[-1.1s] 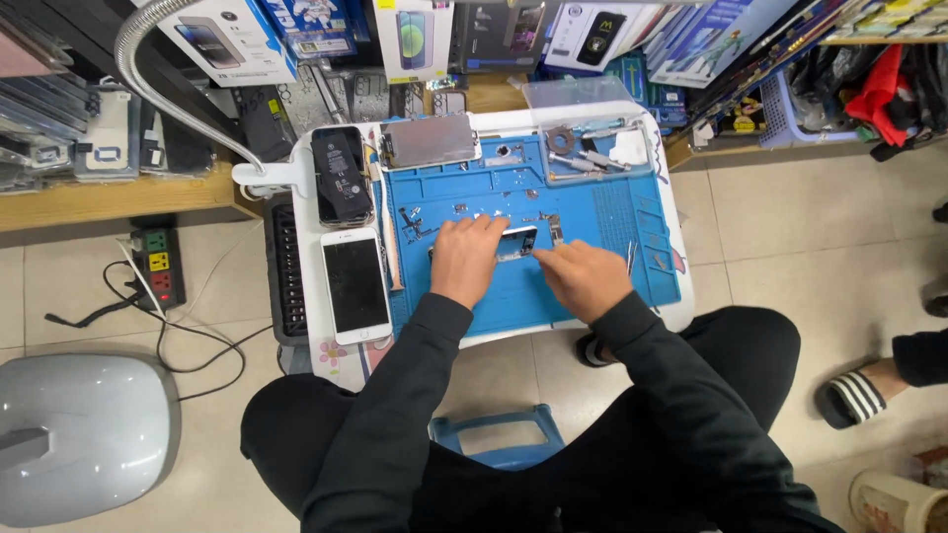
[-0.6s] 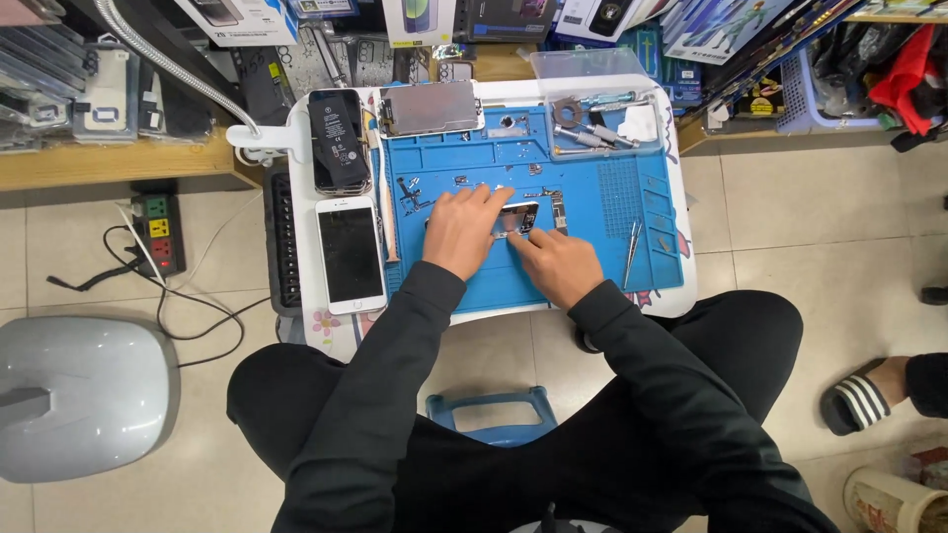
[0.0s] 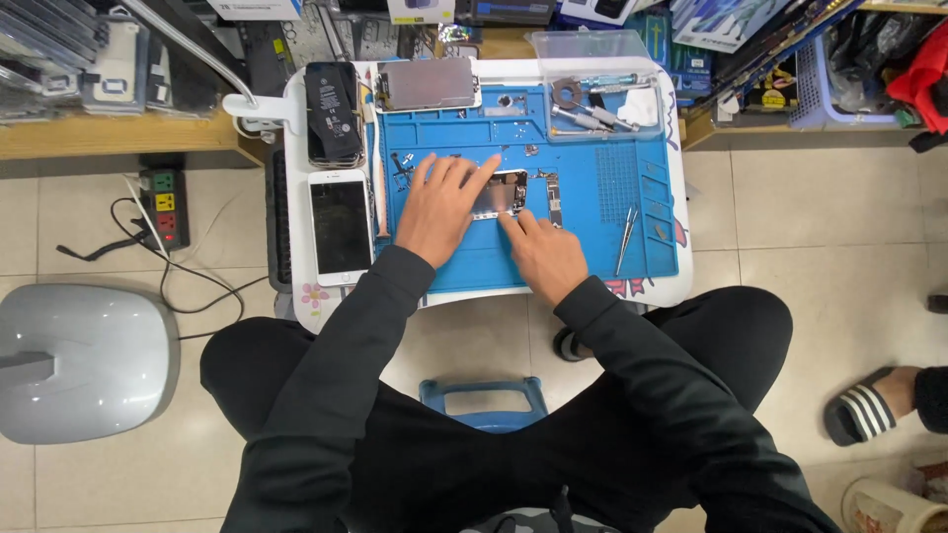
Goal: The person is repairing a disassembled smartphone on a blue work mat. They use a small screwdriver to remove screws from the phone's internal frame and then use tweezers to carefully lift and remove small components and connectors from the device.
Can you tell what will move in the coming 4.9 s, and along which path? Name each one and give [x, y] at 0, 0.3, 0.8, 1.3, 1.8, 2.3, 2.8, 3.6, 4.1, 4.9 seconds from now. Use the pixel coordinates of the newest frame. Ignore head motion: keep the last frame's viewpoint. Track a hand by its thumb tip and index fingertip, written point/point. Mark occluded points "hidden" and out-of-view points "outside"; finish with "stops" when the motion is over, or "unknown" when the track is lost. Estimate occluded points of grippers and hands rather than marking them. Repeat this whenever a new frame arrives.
metal tweezers: [625, 238] [625, 238] [625, 238] [625, 238] [622, 240] [644, 235] [637, 194] [539, 117] [528, 116] [537, 113]
left hand: [464, 212]/[493, 161] [472, 231]/[479, 218] [484, 236]/[487, 219] [482, 235]/[489, 218] [480, 236]/[488, 217] [480, 236]/[489, 217] [483, 238]/[492, 219] [482, 238]/[489, 217] [481, 237]/[484, 223] [487, 220]/[490, 203]
right hand: [521, 240]/[504, 216] [517, 242]/[502, 217] [517, 241]/[506, 219] [517, 238]/[504, 218] [623, 243]/[631, 222] [653, 227]/[634, 215] [622, 197]/[619, 196] [525, 124]/[521, 122] [513, 121]/[512, 119] [521, 117]/[515, 118]

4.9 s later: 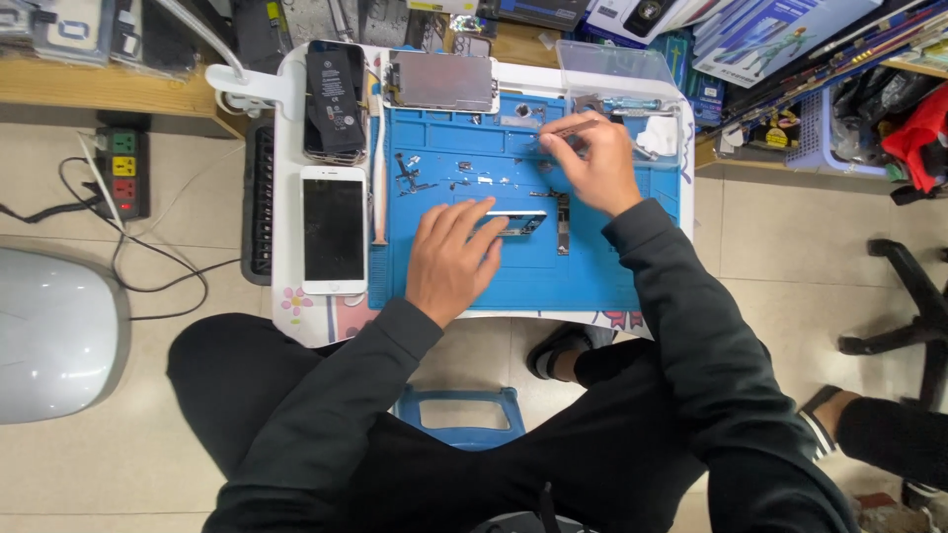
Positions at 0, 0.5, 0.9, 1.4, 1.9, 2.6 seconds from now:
disassembled phone housing: [486, 224] [487, 234] [491, 234] [492, 234] [499, 231] [511, 228]
metal tweezers: [564, 132] [594, 215] [571, 217] [566, 218] [591, 217] [563, 238]
right hand: [546, 133]/[539, 133] [569, 212]/[559, 217] [548, 216]/[537, 220] [544, 218]/[533, 222] [559, 217]/[549, 226] [540, 242]/[537, 225]

